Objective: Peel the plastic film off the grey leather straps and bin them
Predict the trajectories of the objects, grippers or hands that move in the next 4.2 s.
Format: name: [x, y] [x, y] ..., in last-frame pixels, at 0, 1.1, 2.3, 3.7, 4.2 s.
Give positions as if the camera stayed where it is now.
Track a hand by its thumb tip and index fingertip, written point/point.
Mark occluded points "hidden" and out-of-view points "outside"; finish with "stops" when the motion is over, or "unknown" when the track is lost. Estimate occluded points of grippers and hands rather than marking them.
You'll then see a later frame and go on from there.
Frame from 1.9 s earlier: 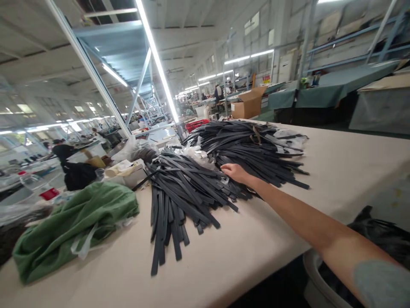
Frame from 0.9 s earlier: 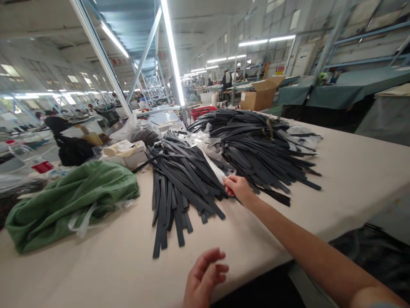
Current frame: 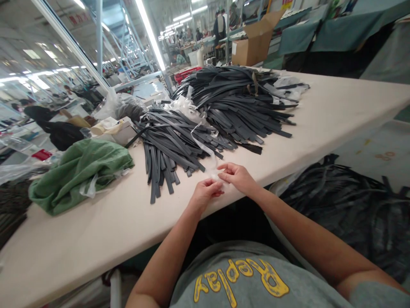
clear plastic sleeve: [210, 158] [56, 235] [142, 209] [130, 221] [132, 221]
grey leather strap: hidden [170, 148] [224, 225] [207, 220] [207, 226]
left hand: [224, 182]/[220, 186] [10, 263]/[18, 258] [182, 192]/[183, 193] [165, 209]/[168, 207] [175, 214]/[179, 212]
right hand: [219, 174]/[217, 171] [179, 164]/[180, 162] [246, 242]/[238, 229] [232, 231]/[227, 227] [224, 234]/[220, 232]

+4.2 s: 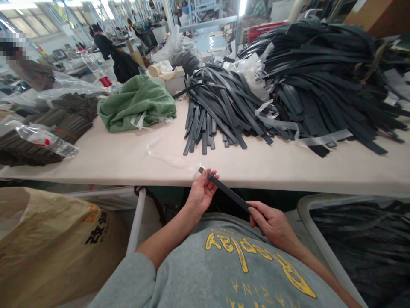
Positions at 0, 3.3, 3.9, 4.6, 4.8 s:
clear plastic sleeve: [170, 159] [201, 194] [261, 240] outside outside
grey leather strap: [232, 194] [211, 205] [286, 227] outside outside
left hand: [206, 172]/[209, 171] [161, 145]/[165, 140] [274, 202]/[277, 197] [304, 242]/[305, 237] [279, 226]/[279, 219]

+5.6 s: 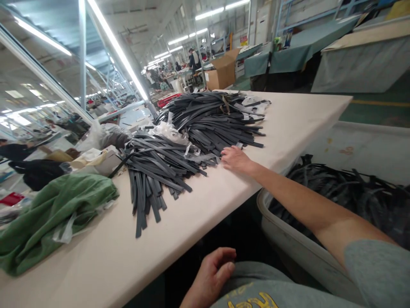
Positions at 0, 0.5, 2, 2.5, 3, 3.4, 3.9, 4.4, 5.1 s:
clear plastic sleeve: [211, 157] [194, 177] hidden [107, 245] [122, 239] [128, 241] [133, 239] [135, 239] [143, 274]
grey leather strap: hidden hidden [156, 176] [168, 212] [221, 238] [186, 235] [207, 242] [208, 247] [216, 254]
left hand: [233, 266]/[237, 255] [209, 212]/[204, 198] unknown
right hand: [225, 165]/[222, 162] [191, 187]/[193, 192] [167, 188]/[168, 184] [182, 221]/[188, 228] [284, 272]/[278, 267] [189, 251]/[190, 255] [222, 250]/[219, 252] [221, 254]/[216, 249] [247, 243]/[237, 226]

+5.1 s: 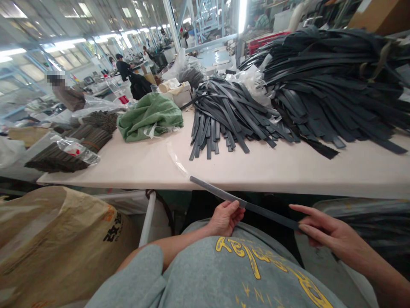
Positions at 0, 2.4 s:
clear plastic sleeve: [195, 181] [221, 204]
grey leather strap: [253, 208] [223, 207]
left hand: [239, 199]/[238, 203] [179, 147]/[182, 143]

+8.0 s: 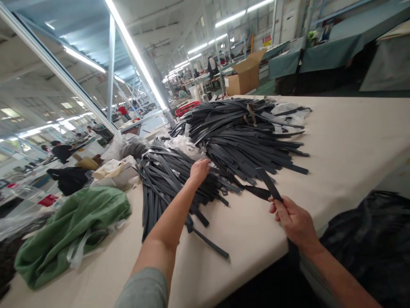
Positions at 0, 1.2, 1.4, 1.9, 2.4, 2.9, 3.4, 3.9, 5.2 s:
grey leather strap: [283, 214] [235, 245] [228, 251] [225, 215] [215, 219] [233, 237] outside outside outside
clear plastic sleeve: [208, 164] [206, 216] [210, 238] [212, 236] [207, 262] outside outside outside outside
left hand: [211, 168]/[214, 167] [191, 230]/[195, 229] [202, 244]/[202, 242] [214, 270]/[218, 259] outside outside [135, 303]/[140, 305] [157, 301]/[162, 302] outside
right hand: [276, 200]/[271, 201] [221, 238]/[216, 238] [208, 232]/[203, 227] [202, 204]/[201, 207] [192, 205]/[193, 211] [212, 224]/[213, 225] outside outside unknown

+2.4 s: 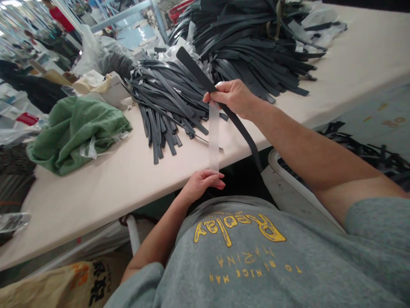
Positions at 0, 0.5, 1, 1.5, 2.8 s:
grey leather strap: [225, 108] [235, 127] [209, 175] [206, 175] [215, 175]
clear plastic sleeve: [214, 137] [75, 178] [126, 183] [137, 182] [148, 191]
left hand: [221, 177]/[223, 178] outside/[4, 182] [155, 169]/[160, 166] [172, 167]/[176, 166] [193, 174]/[198, 173]
right hand: [206, 95]/[206, 101] [219, 117]/[218, 122] [215, 177]/[223, 187] [210, 178]/[217, 187] unknown

